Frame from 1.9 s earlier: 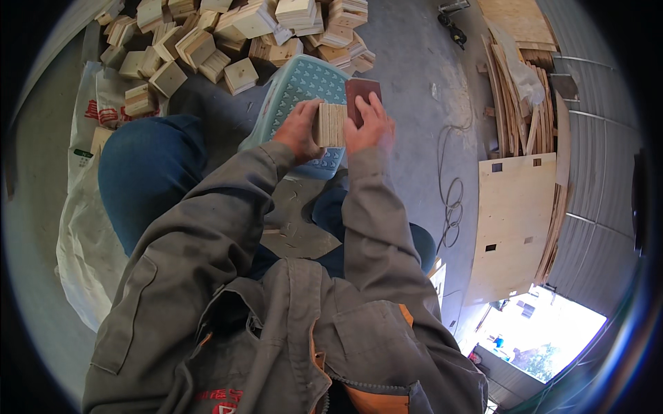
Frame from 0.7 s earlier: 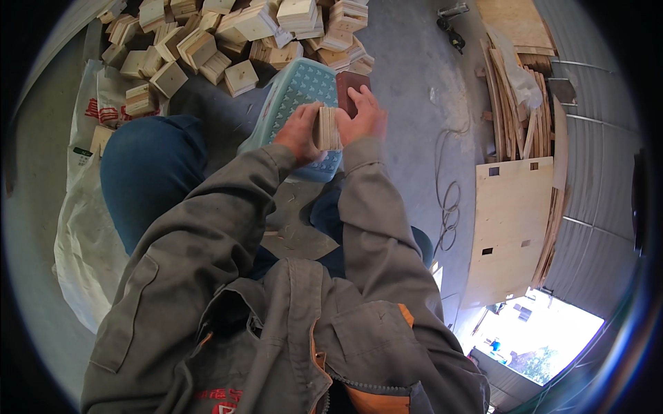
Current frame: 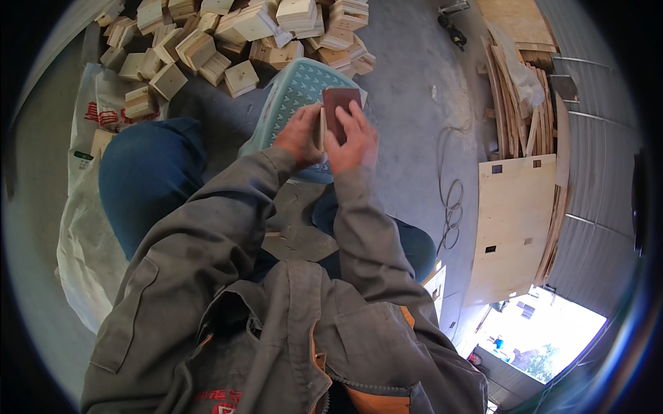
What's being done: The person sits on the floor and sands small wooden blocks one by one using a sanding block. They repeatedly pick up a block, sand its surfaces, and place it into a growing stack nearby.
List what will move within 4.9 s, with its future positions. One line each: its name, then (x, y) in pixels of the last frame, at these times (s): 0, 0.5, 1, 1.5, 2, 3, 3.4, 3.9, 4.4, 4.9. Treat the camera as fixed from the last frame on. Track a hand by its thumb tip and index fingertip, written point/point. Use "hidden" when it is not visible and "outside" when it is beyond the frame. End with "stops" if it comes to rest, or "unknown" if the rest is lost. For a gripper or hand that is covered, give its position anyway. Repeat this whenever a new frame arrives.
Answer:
layered plywood block: (322, 129) (332, 115) (324, 128) (333, 119) (329, 129) (323, 131) (325, 128) (339, 126) (340, 132) (336, 127)
reddish-brown sanding block: (342, 111) (343, 137) (346, 112) (347, 147) (353, 122) (343, 126) (347, 109) (344, 164) (376, 101) (440, 170)
right hand: (329, 135)/(339, 111) (326, 164)/(338, 138) (331, 137)/(342, 112) (331, 172)/(343, 146) (340, 146)/(351, 122) (332, 152)/(342, 126) (332, 134)/(342, 109) (335, 190)/(343, 166) (368, 121)/(384, 98) (431, 175)/(449, 165)

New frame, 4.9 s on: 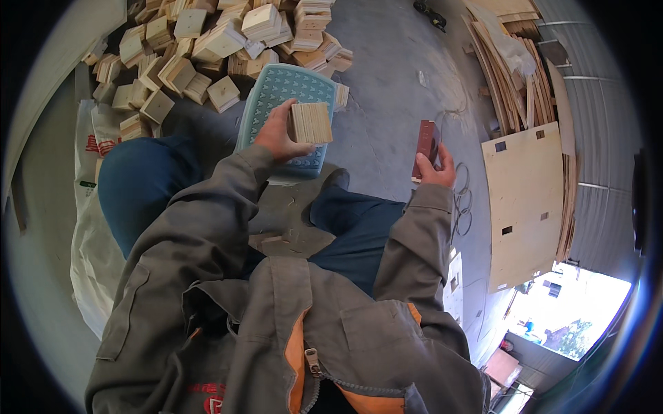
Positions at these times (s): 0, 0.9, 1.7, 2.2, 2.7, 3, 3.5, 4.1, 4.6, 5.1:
layered plywood block: (311, 123) (309, 146) (308, 149) (214, 71) (167, 52) (217, 62) (281, 117) (333, 123) (435, 178) (350, 231)
reddish-brown sanding block: (426, 148) (396, 137) (374, 137) (318, 126) (280, 128) (286, 127) hidden hidden (284, 130) (284, 130)
left hand: (308, 149)/(291, 100) (301, 164)/(299, 127) (305, 170)/(293, 122) (203, 81)/(203, 72) (154, 63)/(158, 54) (201, 71)/(197, 57) (260, 121)/(270, 94) (318, 143)/(327, 101) (291, 103)/(291, 87) (271, 129)/(271, 110)
right hand: (417, 154)/(436, 142) (387, 151)/(407, 130) (369, 155)/(383, 129) (318, 148)/(326, 117) (289, 162)/(290, 128) (287, 164)/(293, 129) (289, 148)/(320, 96) (328, 152)/(365, 108) (430, 186)/(443, 179) (345, 230)/(357, 240)

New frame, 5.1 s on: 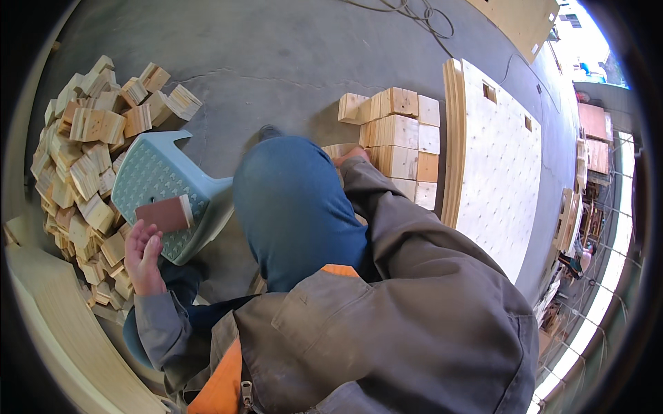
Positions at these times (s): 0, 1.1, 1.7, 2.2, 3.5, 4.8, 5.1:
layered plywood block: (338, 154) (344, 145) (333, 132) (350, 104) (351, 106) hidden hidden
left hand: (152, 238)/(142, 221) (170, 223)/(159, 206) (174, 220)/(162, 204) (178, 220)/(166, 203) (184, 222)/(169, 202) (179, 285)/(154, 265) (179, 293)/(154, 273)
right hand: (330, 162)/(354, 152) (342, 157)/(343, 142) (332, 136)/(350, 119) (351, 116)/(364, 90) (365, 98)/(369, 87) (227, 104)/(208, 68) (194, 154)/(173, 122)

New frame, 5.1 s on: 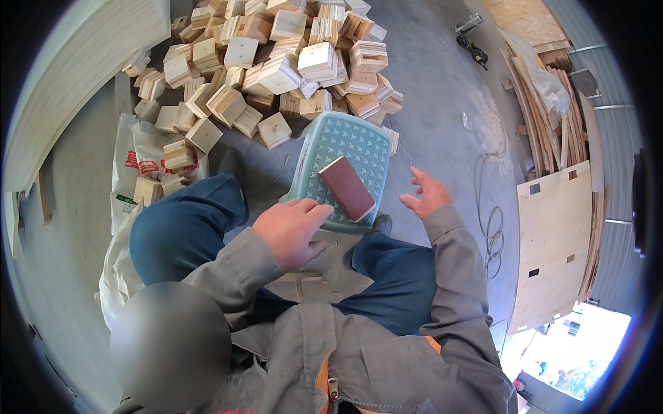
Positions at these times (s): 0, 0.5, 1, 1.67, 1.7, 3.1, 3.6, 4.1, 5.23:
reddish-brown sanding block: (347, 188) (347, 188) (347, 188) (347, 188) (347, 188) (346, 205) (338, 212) (334, 209) (387, 212)
light blue plastic stool: (343, 172) (343, 172) (343, 172) (341, 172) (341, 175) (343, 186) stops
layered plywood block: (275, 130) (275, 130) (275, 130) (275, 130) (275, 130) (275, 130) (277, 131) (271, 132) (344, 193)
left hand: (319, 245)/(328, 211) (326, 233)/(333, 197) (308, 207)/(296, 165) (312, 205)/(289, 177) (312, 207)/(288, 180) (279, 163)/(269, 135) (269, 145)/(272, 118) (268, 144)/(263, 112) (345, 203)/(327, 168)
right hand: (402, 200)/(413, 170) (397, 203)/(405, 173) (394, 203)/(404, 171) (349, 215)/(371, 198) (350, 216)/(371, 200) (354, 228)/(369, 183) (346, 241)/(354, 194) (345, 234)/(354, 192) (381, 228)/(406, 209)

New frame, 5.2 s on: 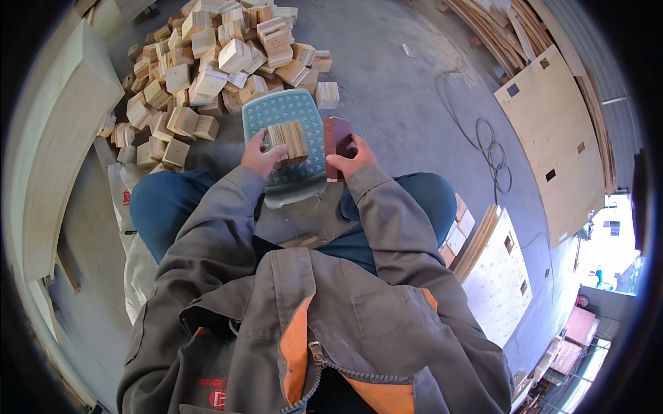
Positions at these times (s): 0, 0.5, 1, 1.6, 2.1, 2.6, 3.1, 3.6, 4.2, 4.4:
reddish-brown sanding block: (338, 146) (320, 145) (301, 117) (312, 154) (295, 109) (313, 151) (297, 115) (309, 131) (336, 162) (326, 156)
layered plywood block: (288, 143) (293, 143) (291, 145) (297, 141) (291, 144) (301, 142) (293, 145) (295, 145) (302, 142) (301, 143)
left hand: (289, 150)/(270, 131) (299, 170)/(274, 126) (300, 168)/(276, 129) (302, 162)/(279, 129) (303, 160)/(282, 130) stops
right hand: (330, 158)/(353, 136) (317, 155)/(328, 131) (297, 137)/(311, 103) (313, 180)/(310, 147) (292, 130)/(295, 105) (310, 174)/(311, 147) (297, 136)/(297, 111) (310, 150)/(313, 123) (342, 161)/(340, 146) (330, 176)/(333, 148)

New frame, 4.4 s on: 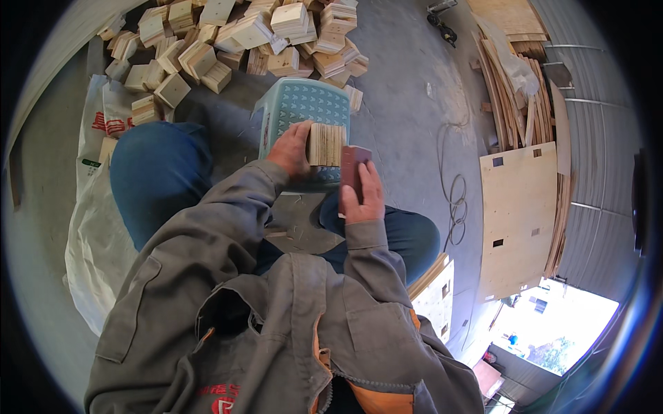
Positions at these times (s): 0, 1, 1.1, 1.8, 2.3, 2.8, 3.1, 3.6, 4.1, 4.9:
reddish-brown sanding block: (355, 174) (327, 175) (330, 162) (327, 173) (321, 107) (326, 168) (329, 155) (355, 120) (349, 184) (343, 181)
layered plywood block: (326, 145) (328, 140) (328, 136) (328, 139) (327, 138) (326, 137) (327, 132) (326, 146) (327, 144) (321, 158)
right hand: (344, 191)/(359, 166) (320, 201)/(326, 172) (321, 186)/(329, 158) (319, 198)/(325, 169) (314, 129)/(321, 103) (319, 194)/(325, 165) (320, 179)/(325, 151) (345, 136)/(359, 115) (349, 190)/(357, 173) (344, 182)/(347, 169)

